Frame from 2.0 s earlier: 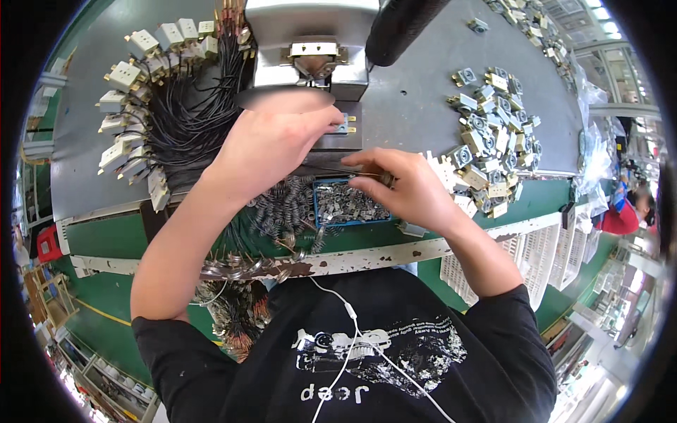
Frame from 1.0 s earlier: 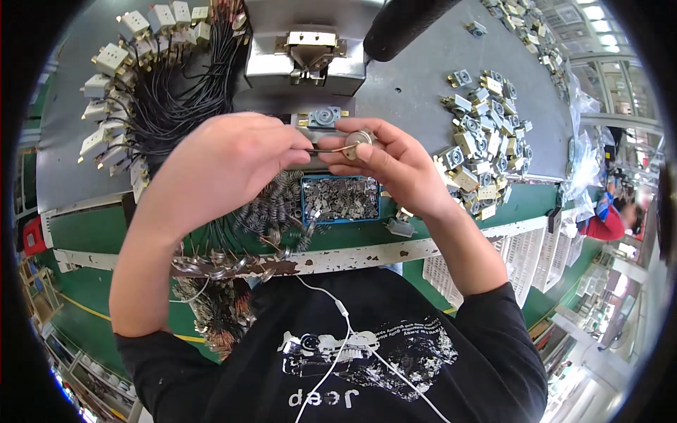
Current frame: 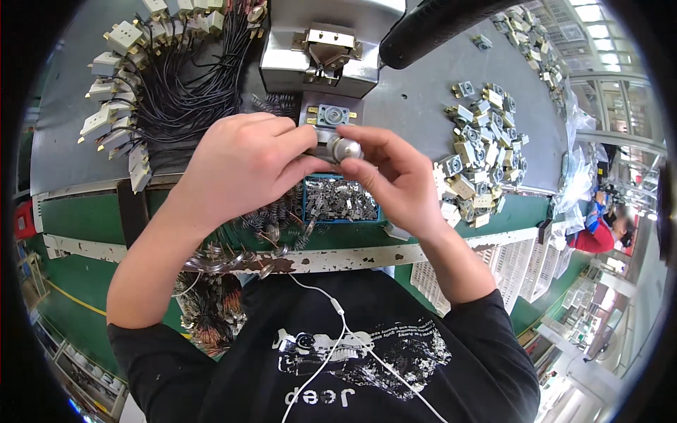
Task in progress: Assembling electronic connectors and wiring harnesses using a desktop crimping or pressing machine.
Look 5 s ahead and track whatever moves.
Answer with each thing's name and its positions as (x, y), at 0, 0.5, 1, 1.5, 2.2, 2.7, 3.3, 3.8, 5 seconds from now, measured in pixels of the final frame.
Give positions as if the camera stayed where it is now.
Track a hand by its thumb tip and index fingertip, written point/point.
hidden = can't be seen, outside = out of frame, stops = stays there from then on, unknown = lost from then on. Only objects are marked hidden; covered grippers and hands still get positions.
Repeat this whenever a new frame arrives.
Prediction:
black electric screwdriver: (432, 29) (432, 29) (432, 29) (415, 34) (446, 6) (347, 17) (492, 35) (480, 48) (478, 67)
round metal capsule with black lead: (345, 150) (339, 164) (339, 171) (333, 116) stops
left hand: (307, 169)/(295, 152) (322, 185)/(307, 162) (321, 188)/(316, 160) (318, 125)/(332, 106) (316, 125)/(333, 105) (315, 124)/(333, 103) (318, 127)/(327, 105) (319, 127)/(330, 106) (328, 201)/(329, 197)
right hand: (344, 167)/(338, 131) (335, 178)/(327, 151) (363, 163)/(355, 140) outside outside unknown

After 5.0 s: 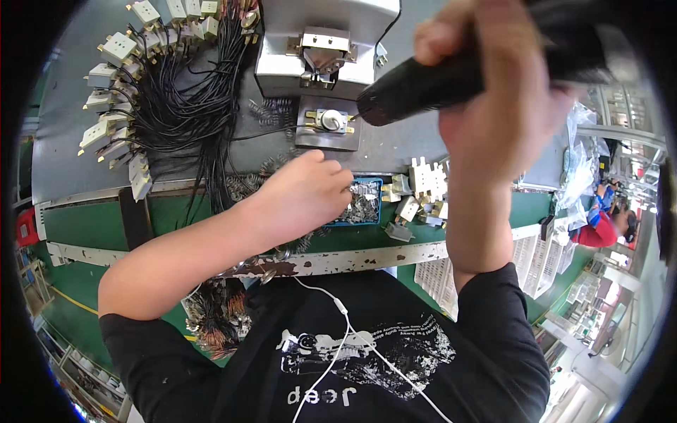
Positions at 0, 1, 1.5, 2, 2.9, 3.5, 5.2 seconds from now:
black electric screwdriver: (476, 69) outside outside (454, 1) (358, 7) (369, 20) (476, 1)
white thermostat body with metal face: (329, 122) (329, 122) (329, 122) (329, 122) hidden hidden (121, 78)
left hand: (328, 205)/(329, 201) (342, 212)/(348, 205) (326, 193)/(336, 186) (314, 138)/(307, 131) (308, 134)/(302, 126) (314, 128)/(305, 109) (131, 87)/(125, 69)

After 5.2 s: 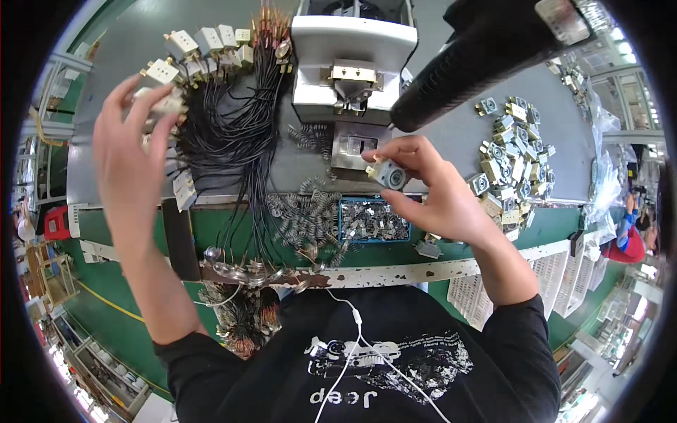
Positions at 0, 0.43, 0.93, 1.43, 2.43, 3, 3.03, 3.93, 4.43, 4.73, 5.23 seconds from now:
white thermostat body with metal face: (164, 103) (164, 109) (164, 109) (164, 109) (164, 109) (164, 109) (164, 109) (169, 125) (176, 136) (159, 132) (159, 132)
white thermostat body with metal face: (389, 174) (371, 159) (361, 148) (357, 152) hidden hidden hidden hidden hidden hidden hidden
tangled coil springs: (307, 133) (307, 133) (308, 131) (313, 137) (310, 139) (316, 141) (316, 140) (318, 147) (320, 146) (327, 146) (332, 143)
white thermostat with black lead: hidden hidden hidden (144, 157) (144, 157) (151, 150) (151, 156) hidden hidden hidden (152, 180)
left hand: (174, 111)/(166, 94) (279, 146)/(284, 139) (289, 144)/(292, 129) (294, 152)/(306, 134) (312, 149)/(311, 135) (159, 138)/(150, 145) (161, 136)/(154, 142) (168, 140)/(173, 127) (172, 155)/(180, 137) (154, 149)/(139, 130) (331, 158)/(330, 127)
right hand: (390, 192)/(381, 152) (374, 179)/(371, 129) (367, 178)/(352, 149) (371, 164)/(360, 145) (329, 146)/(326, 133) (331, 147)/(328, 137) (332, 146)/(329, 137) (332, 151)/(331, 139) (333, 150)/(332, 138) (340, 149)/(338, 137) (339, 144)/(336, 135)

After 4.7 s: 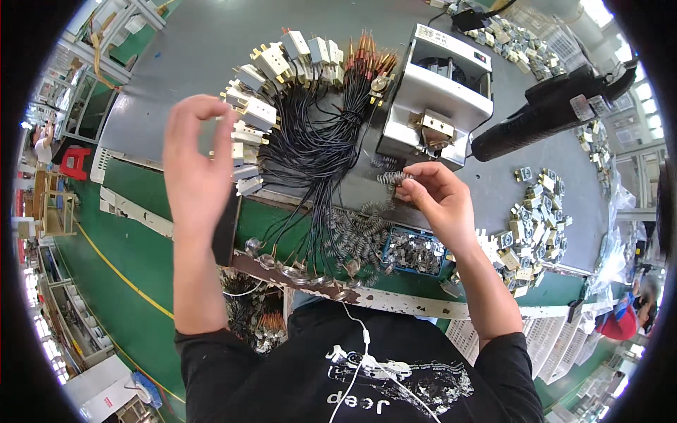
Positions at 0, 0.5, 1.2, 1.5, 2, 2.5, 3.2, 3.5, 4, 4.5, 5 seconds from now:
tangled coil springs: (392, 178) (399, 177) (387, 171) (385, 169) (382, 172) (389, 180) (391, 176) (383, 177) (372, 175) stops
left hand: (242, 127)/(233, 104) (400, 189)/(405, 163) (390, 181)/(393, 167) (385, 180)/(387, 165) (379, 179)/(384, 165) (372, 191)/(385, 186) (370, 188)/(384, 183) (367, 180)/(376, 168) (370, 185)/(371, 173) (379, 184)/(382, 165) (379, 181)/(377, 170)
right hand: (405, 183)/(404, 173) (406, 179)/(403, 170) (399, 182)/(402, 158) (399, 179)/(398, 159) (397, 180)/(398, 183) (399, 163)/(385, 177) (394, 170)/(383, 194) (387, 188)/(387, 178) (384, 190)/(386, 168) (388, 185)/(392, 176) (392, 181)/(396, 173)

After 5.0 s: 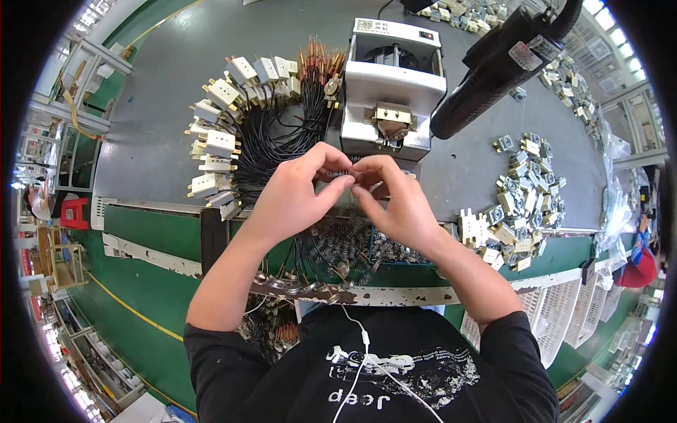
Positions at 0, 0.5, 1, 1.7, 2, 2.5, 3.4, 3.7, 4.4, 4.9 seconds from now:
tangled coil springs: (338, 173) (342, 173) (344, 172) (346, 170) (344, 167) (359, 173) (332, 166) (341, 165) (339, 163) (345, 168)
left hand: (347, 182)/(343, 171) (344, 183)/(357, 174) (343, 179)/(349, 164) (339, 178)/(347, 166) (339, 174)/(343, 158) (342, 179)/(354, 173) (346, 179)/(335, 155) (341, 175)/(336, 143) (332, 169)/(335, 149) (337, 173)/(340, 160)
right hand: (360, 179)/(362, 170) (362, 163)/(364, 194) (358, 177)/(359, 168) (359, 163)/(360, 176) (362, 165)/(359, 174) (363, 160)/(360, 159) (353, 186)/(349, 164) (358, 184)/(354, 159) (353, 181)/(360, 166) (350, 183)/(359, 166)

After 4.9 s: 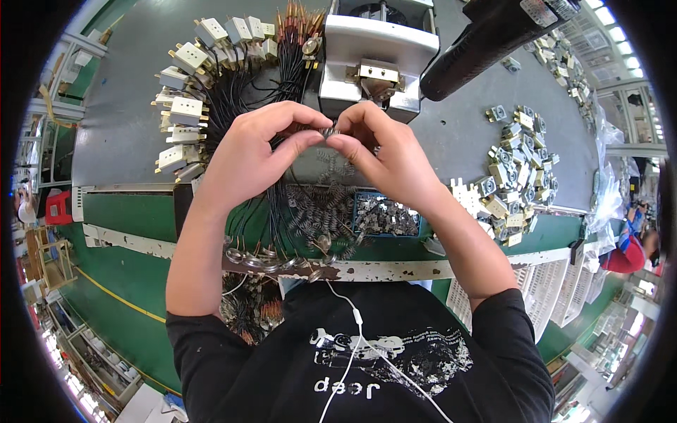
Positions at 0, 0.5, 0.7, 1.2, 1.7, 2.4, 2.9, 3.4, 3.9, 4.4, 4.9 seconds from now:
black electric screwdriver: (491, 36) (491, 36) (491, 36) (491, 36) (491, 36) (491, 36) (491, 36) (491, 36) (491, 36) (491, 36) (523, 79)
tangled coil springs: (326, 132) (327, 130) (328, 134) (301, 120) (356, 137) hidden hidden hidden hidden hidden hidden
round metal capsule with black lead: hidden hidden hidden hidden hidden (410, 201) (410, 161) (380, 169) (383, 183) (384, 139) (381, 142)
left hand: (316, 137)/(320, 122) (313, 133)/(319, 125) (316, 139)/(317, 130) (292, 127)/(300, 116) (354, 147)/(352, 131) (375, 145)/(375, 138) (347, 176)/(347, 166) (346, 170)/(349, 160) (361, 186)/(345, 171) (372, 159)/(389, 132) (368, 150)/(379, 130)
right hand: (331, 149)/(342, 130) (332, 142)/(338, 124) (335, 141)/(343, 127) (340, 222)/(345, 212) (392, 193)/(380, 174) (402, 211)/(399, 184) (405, 171)/(402, 149) (384, 168)/(371, 167) (388, 191)/(377, 162) (489, 34)/(542, 10) (495, 18)/(496, 10)

